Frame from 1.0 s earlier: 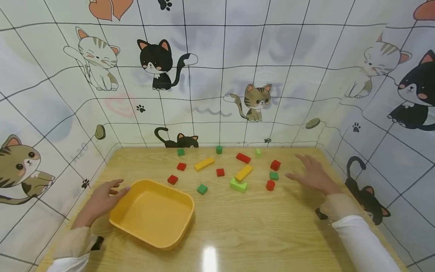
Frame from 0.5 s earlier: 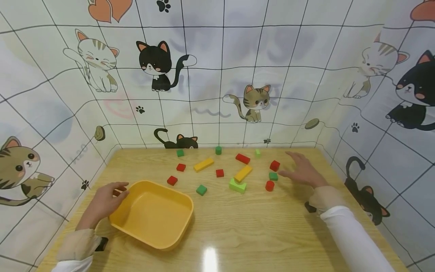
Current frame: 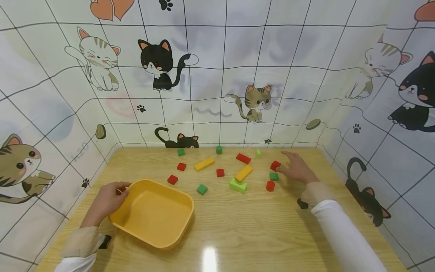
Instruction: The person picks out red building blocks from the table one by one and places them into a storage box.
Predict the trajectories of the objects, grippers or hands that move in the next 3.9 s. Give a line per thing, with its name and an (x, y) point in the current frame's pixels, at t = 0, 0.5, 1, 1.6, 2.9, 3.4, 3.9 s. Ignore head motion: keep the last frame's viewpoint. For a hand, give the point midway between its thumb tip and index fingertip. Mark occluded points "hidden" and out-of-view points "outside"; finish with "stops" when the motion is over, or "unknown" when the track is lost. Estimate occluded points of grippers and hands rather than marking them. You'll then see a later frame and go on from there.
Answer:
red cube block: (275, 165) (275, 165) (275, 165) (274, 165) (260, 155) (247, 153) (233, 155)
right hand: (282, 160) (278, 161) (275, 163) (275, 164) (261, 155) (246, 155) (234, 156)

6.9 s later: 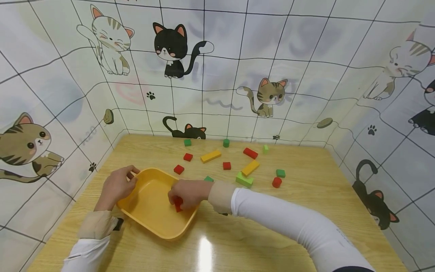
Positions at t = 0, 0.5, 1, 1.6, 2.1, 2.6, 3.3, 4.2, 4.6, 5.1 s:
right hand: (180, 207) (181, 209) (176, 209) (180, 200) (193, 186) (215, 173) (243, 167) (268, 171) (271, 177) (273, 184)

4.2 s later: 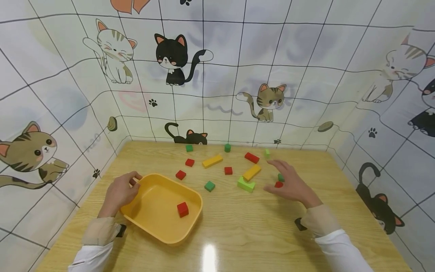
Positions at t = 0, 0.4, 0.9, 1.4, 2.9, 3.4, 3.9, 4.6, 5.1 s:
red cylinder block: (279, 185) (279, 185) (279, 186) (280, 187) (274, 181) (264, 174) (251, 169) (228, 165) (209, 167)
right hand: (269, 175) (272, 181) (275, 188) (278, 188) (274, 183) (264, 176) (251, 171) (228, 169) (208, 171)

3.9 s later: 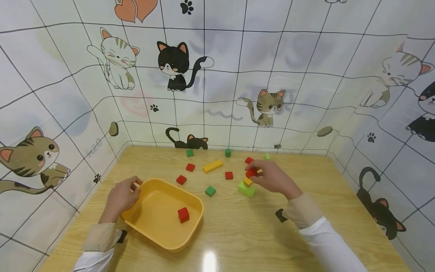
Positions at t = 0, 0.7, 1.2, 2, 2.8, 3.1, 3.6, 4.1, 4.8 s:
red cylinder block: (251, 173) (229, 169) (210, 171) (182, 175) (168, 187) (166, 192) (164, 199) (165, 205) (168, 205)
right hand: (252, 175) (229, 173) (209, 175) (181, 179) (168, 191) (165, 194) (165, 203) (168, 209) (162, 213)

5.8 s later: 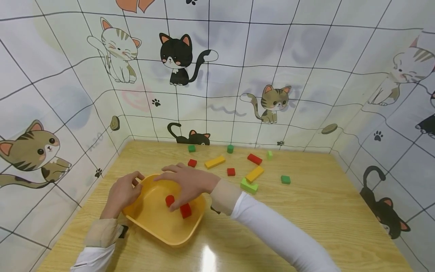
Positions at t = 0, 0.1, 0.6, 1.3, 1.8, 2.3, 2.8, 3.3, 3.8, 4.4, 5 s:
flat red square block: (231, 172) (231, 172) (231, 172) (231, 172) (231, 172) (231, 172) (231, 172) (228, 172) (229, 171) (228, 166) (220, 164)
right hand: (164, 195) (166, 192) (181, 179) (208, 164) (222, 162) (227, 168) (227, 172) (230, 176) (230, 174) (227, 169) (219, 167)

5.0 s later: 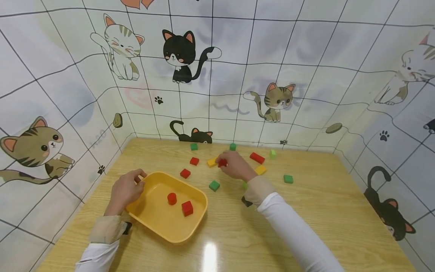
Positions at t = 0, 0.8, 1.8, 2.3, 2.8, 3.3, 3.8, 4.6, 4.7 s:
flat red square block: (222, 162) (204, 163) (177, 171) (169, 175) (161, 181) (156, 188) (156, 193) stops
right hand: (221, 166) (202, 166) (175, 174) (168, 179) (159, 186) (155, 192) (159, 197) (156, 202) (155, 203)

